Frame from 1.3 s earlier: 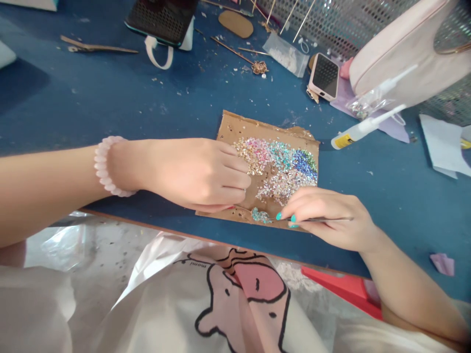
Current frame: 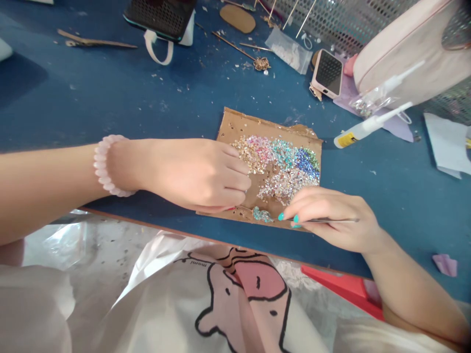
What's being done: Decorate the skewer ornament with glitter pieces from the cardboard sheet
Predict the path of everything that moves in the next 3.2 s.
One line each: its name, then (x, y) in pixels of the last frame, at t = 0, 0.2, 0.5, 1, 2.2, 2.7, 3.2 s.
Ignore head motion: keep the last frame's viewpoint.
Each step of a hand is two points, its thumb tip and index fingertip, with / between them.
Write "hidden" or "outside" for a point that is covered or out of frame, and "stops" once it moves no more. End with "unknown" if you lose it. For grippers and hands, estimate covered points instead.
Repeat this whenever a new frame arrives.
thin metal tweezers: (321, 221) (321, 221) (320, 220) (322, 217) (320, 209) (321, 214) (323, 216)
left hand: (239, 202)/(214, 205) (241, 202)/(216, 203) (227, 202)/(221, 212) (240, 205)/(217, 206) (226, 207)/(238, 226) (219, 203)/(223, 221) (223, 204)/(228, 223)
right hand: (300, 221)/(295, 229) (299, 220)/(295, 228) (298, 220)/(294, 228) (299, 216)/(297, 225) (301, 208)/(298, 217) (299, 212)/(296, 221) (300, 214)/(296, 223)

